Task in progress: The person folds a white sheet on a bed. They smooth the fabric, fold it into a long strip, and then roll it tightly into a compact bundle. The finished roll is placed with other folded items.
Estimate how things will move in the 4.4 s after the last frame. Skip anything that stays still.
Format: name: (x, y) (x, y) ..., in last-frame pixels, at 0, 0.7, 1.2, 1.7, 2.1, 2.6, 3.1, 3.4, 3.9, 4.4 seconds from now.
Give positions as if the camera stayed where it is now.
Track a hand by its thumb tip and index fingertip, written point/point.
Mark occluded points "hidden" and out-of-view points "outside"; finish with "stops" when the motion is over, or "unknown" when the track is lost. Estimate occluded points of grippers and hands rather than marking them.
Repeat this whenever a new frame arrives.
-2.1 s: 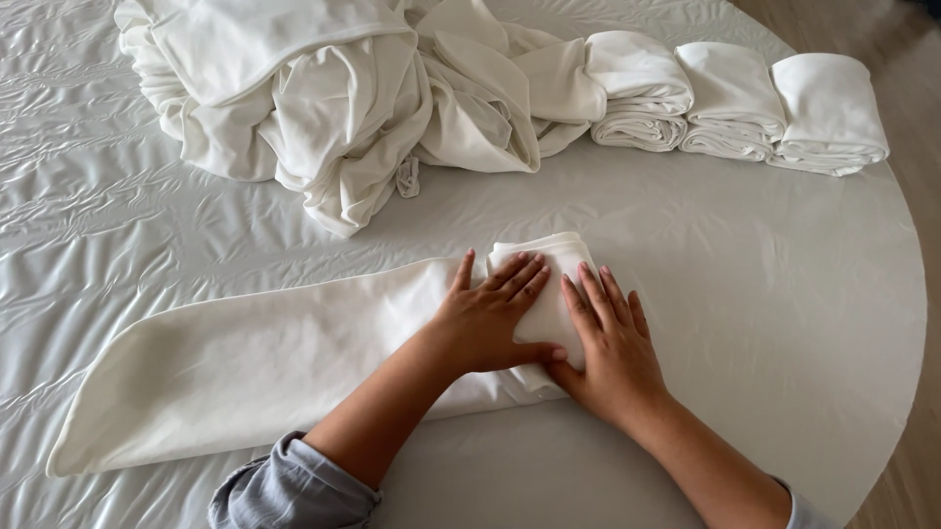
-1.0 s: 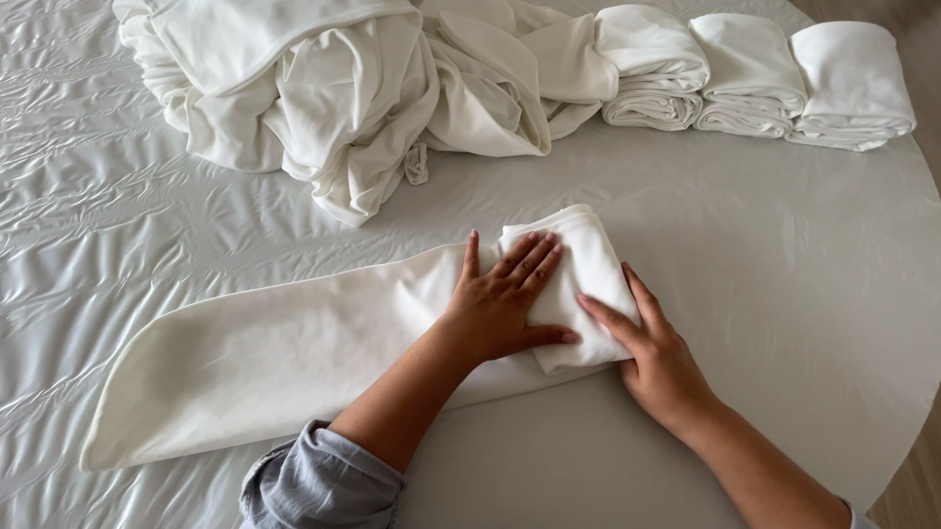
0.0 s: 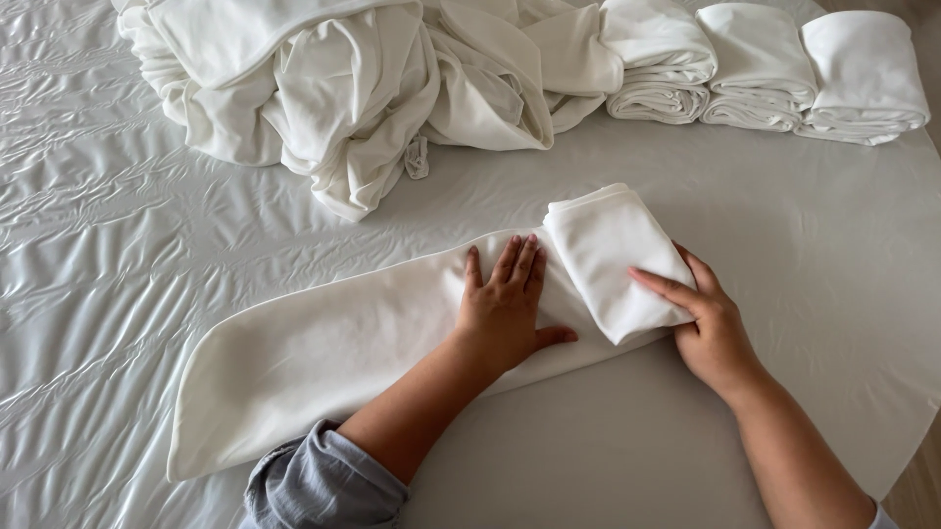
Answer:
white sheet: (432, 323) (437, 313) (431, 312) (431, 312) (430, 313) (436, 313) (454, 302) (459, 301) (422, 308) (418, 301)
left hand: (577, 341)/(542, 253) (575, 331)/(541, 246) (573, 336)/(541, 249) (571, 336)/(540, 249) (571, 339)/(561, 250) (573, 336)/(569, 261) (595, 372)/(574, 282) (602, 382)/(574, 284) (572, 362)/(562, 269) (560, 342)/(554, 257)
right hand: (672, 308)/(632, 270) (662, 251)/(645, 205) (574, 266)/(569, 221) (557, 271)/(556, 223) (567, 273)/(561, 224) (631, 255)/(654, 216) (641, 257)/(674, 182) (637, 250)/(669, 178) (571, 362)/(602, 260) (574, 333)/(607, 259)

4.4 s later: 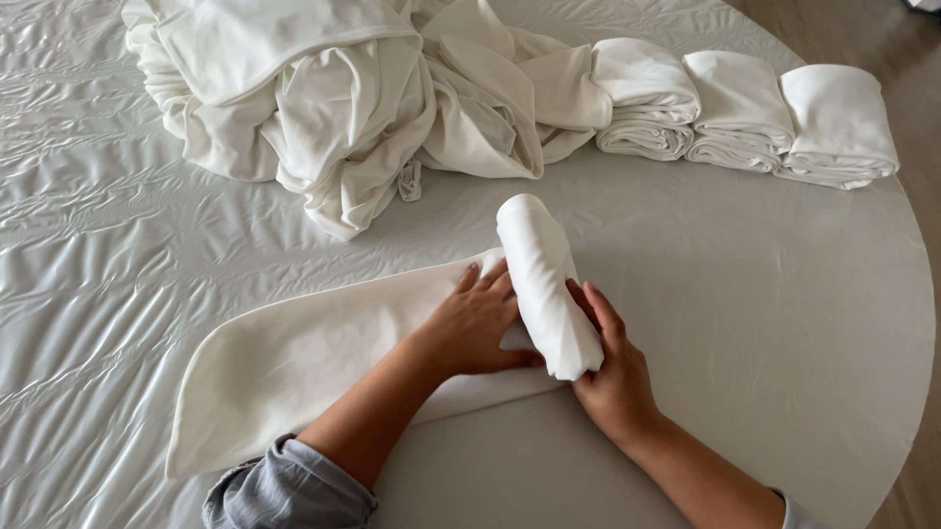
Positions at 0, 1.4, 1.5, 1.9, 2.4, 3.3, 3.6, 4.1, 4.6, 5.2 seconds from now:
white sheet: (406, 320) (416, 352) (416, 350) (409, 341) (409, 342) (553, 296) (584, 305) (564, 310) (530, 288) (517, 321)
left hand: (544, 367)/(541, 283) (490, 284)/(459, 225) (486, 282)/(458, 227) (482, 279)/(459, 232) (479, 281)/(458, 232) (571, 397)/(565, 332) (556, 384)/(532, 314) (558, 396)/(525, 318) (539, 393)/(522, 327) (536, 399)/(509, 326)
right hand: (558, 358)/(592, 286) (490, 407)/(461, 379) (473, 411)/(448, 381) (438, 412)/(441, 381) (470, 350)/(454, 310) (642, 289)/(661, 226) (675, 286)/(700, 223) (659, 270)/(662, 200) (520, 352)/(501, 300) (499, 332)/(474, 290)

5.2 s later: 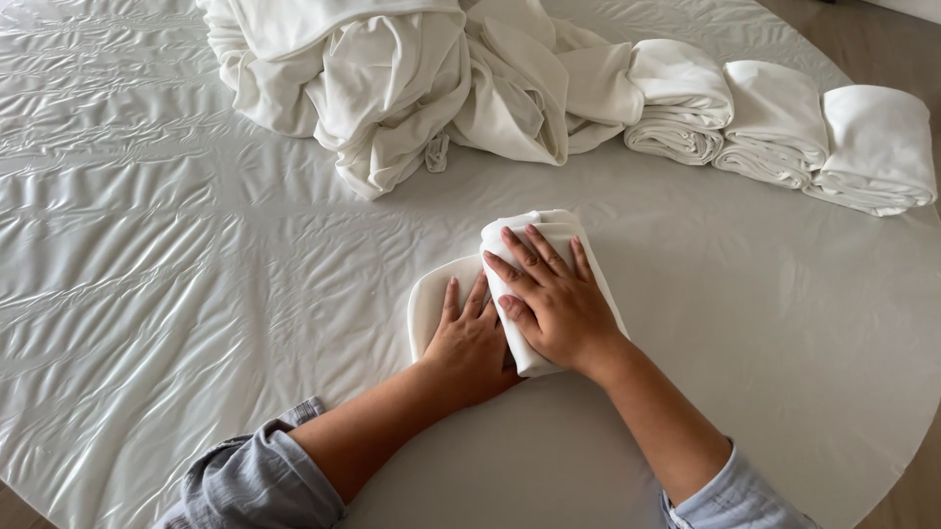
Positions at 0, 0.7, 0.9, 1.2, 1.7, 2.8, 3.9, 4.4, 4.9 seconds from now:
white sheet: (522, 294) (541, 302) (522, 306) (522, 306) (521, 311) (505, 307) (548, 301) (561, 281) (545, 293)
left hand: (530, 371)/(514, 301) (507, 341)/(523, 310) (491, 253)/(492, 234) (496, 245)/(490, 239) (485, 234)/(481, 232) (475, 298)/(448, 276) (555, 347)/(548, 292) (561, 335)/(538, 253) (485, 278)/(477, 222)
right hand: (502, 301)/(485, 259) (557, 230)/(557, 224) (555, 231)/(562, 227) (551, 220)/(558, 222) (537, 221)/(536, 212) (480, 331)/(486, 255) (553, 310)/(602, 248) (574, 298)/(625, 199) (546, 341)/(490, 304)

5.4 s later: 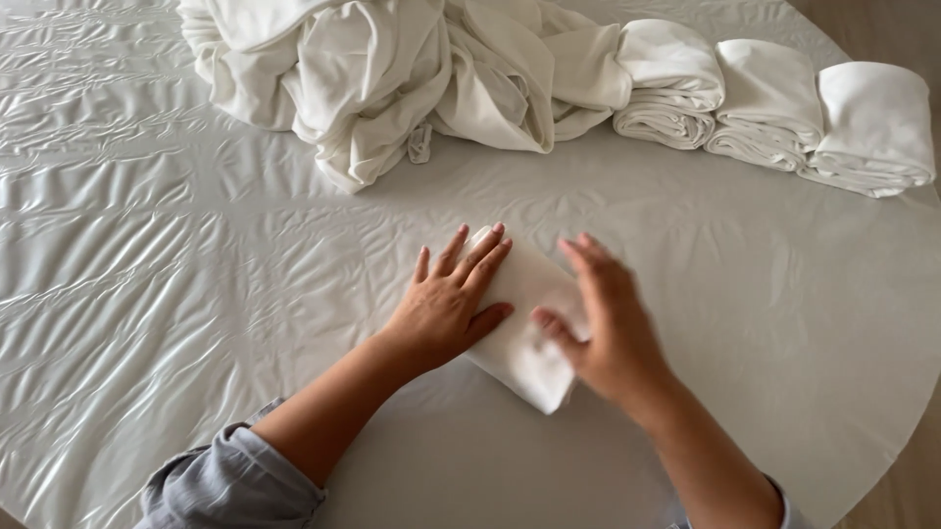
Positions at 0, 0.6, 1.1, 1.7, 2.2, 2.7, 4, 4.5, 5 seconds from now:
white sheet: (522, 320) (531, 319) (529, 316) (511, 290) (526, 323) (520, 325) (515, 304) (669, 230) (898, 241)
left hand: (509, 309)/(507, 240) (515, 322)/(481, 227) (509, 316)/(447, 204) (498, 265)/(495, 263) (508, 281)/(522, 295) (478, 243)/(523, 273) (452, 238)/(460, 239) (441, 231)/(455, 229) (442, 234)/(453, 237)
right hand: (538, 313)/(556, 253) (528, 274)/(542, 237) (515, 264)/(499, 235) (534, 232)/(538, 207) (539, 265)/(530, 252) (542, 260)/(527, 204) (561, 258)/(558, 250) (735, 212)/(709, 207) outside

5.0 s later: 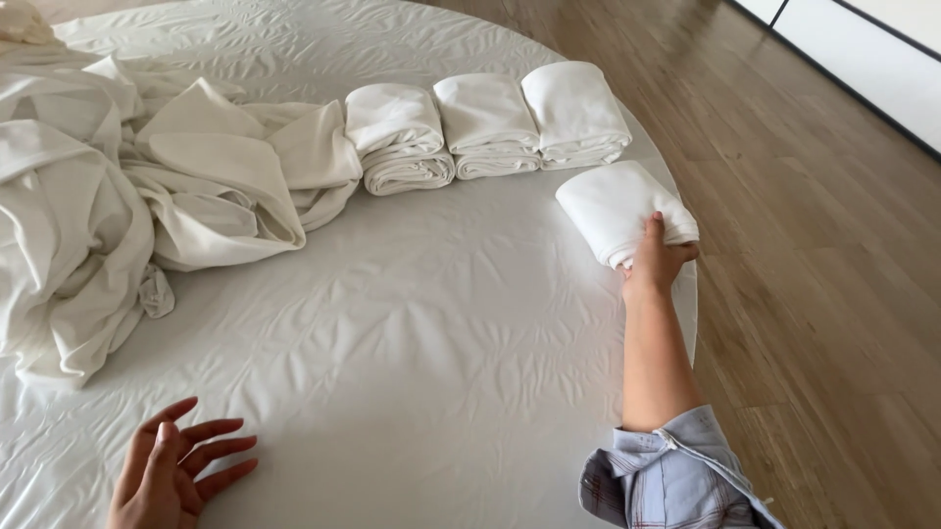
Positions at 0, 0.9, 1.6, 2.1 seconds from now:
white sheet: (623, 212) (606, 207) (600, 191) (597, 194)
left hand: (165, 421)/(198, 407) (185, 431)/(212, 415) (183, 435)/(215, 419) (188, 436)/(222, 422)
right hand: (656, 215)/(674, 231) (590, 249)/(621, 208) (570, 232)/(609, 197) (620, 227)/(610, 195)

